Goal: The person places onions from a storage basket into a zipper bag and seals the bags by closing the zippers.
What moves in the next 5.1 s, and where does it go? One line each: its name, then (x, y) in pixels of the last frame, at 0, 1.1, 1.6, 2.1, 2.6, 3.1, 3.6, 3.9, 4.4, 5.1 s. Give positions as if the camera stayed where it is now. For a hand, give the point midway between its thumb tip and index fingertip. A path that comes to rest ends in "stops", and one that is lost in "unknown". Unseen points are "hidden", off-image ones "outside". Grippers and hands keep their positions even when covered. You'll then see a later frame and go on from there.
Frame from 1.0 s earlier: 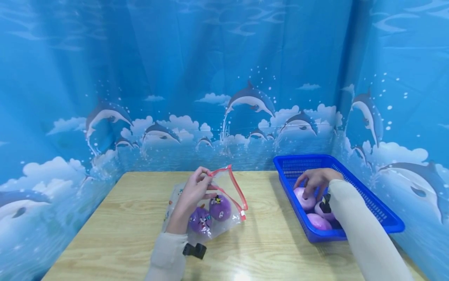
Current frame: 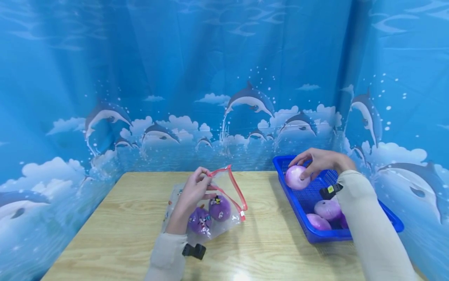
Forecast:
light purple onion: (297, 178) (256, 180) (244, 184) (235, 184) (228, 187) (222, 193) (216, 195) (208, 198) (201, 202) hidden
right hand: (294, 173) (253, 176) (241, 181) (232, 181) (226, 184) (224, 190) (221, 192) (219, 196) (222, 192) (243, 185)

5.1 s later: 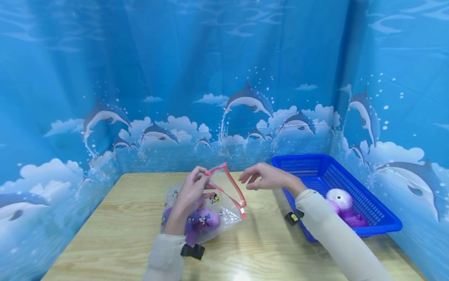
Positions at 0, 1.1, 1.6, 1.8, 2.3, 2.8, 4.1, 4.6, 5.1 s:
pale purple and white onion: (330, 208) (330, 208) (330, 208) (330, 208) (323, 209) (323, 211) (310, 187) (293, 182) (276, 178)
right hand: (242, 185) (310, 194) (325, 199) (324, 200) (319, 202) (317, 204) (304, 183) (288, 179) (271, 173)

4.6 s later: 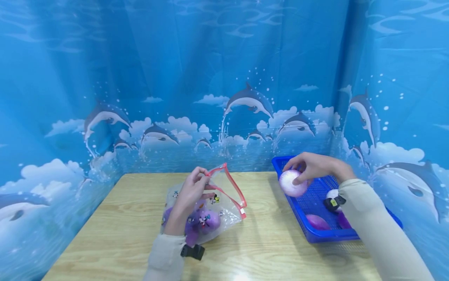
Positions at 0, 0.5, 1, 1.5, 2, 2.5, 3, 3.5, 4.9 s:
pale purple and white onion: (293, 183) (276, 179) (261, 180) (249, 184) (238, 189) (234, 193) (232, 196) (231, 198) (216, 208)
right hand: (288, 179) (271, 174) (256, 176) (244, 180) (233, 186) (228, 191) (228, 194) (227, 194) (229, 203)

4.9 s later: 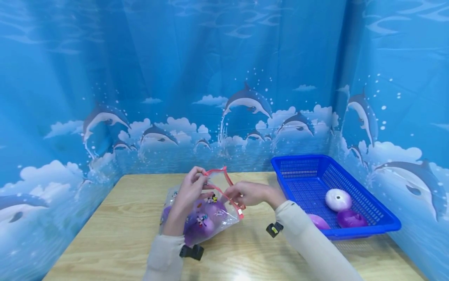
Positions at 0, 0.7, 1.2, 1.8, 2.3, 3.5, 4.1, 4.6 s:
dark purple onion: (318, 223) (318, 223) (318, 223) (318, 223) (318, 223) (319, 221) (326, 220) (326, 214)
right hand: (228, 203) (227, 204) (238, 195) (276, 194) (302, 205) (310, 214) (319, 214) (318, 208)

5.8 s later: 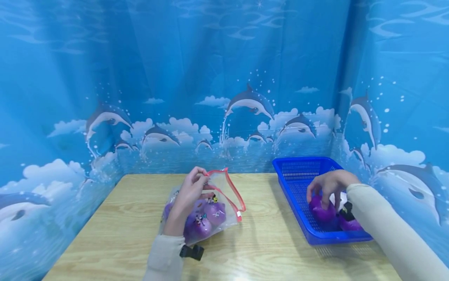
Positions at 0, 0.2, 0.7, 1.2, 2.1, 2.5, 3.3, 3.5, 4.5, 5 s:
dark purple onion: (322, 208) (319, 204) (313, 196) (307, 190) (282, 184) (270, 187) (257, 188) (249, 187) (230, 187) (226, 189)
right hand: (319, 206) (315, 202) (311, 195) (304, 189) (279, 183) (267, 185) (253, 187) (246, 186) (228, 185) (224, 190)

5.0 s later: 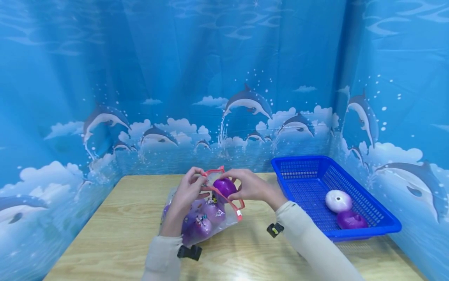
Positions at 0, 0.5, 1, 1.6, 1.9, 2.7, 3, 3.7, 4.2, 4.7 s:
dark purple onion: (224, 189) (221, 187) (217, 190) (210, 191) (207, 192) (202, 197) (201, 199) stops
right hand: (222, 190) (222, 188) (222, 189) (220, 190) (217, 190) (215, 190) (213, 191) (226, 187) (249, 183) (263, 182)

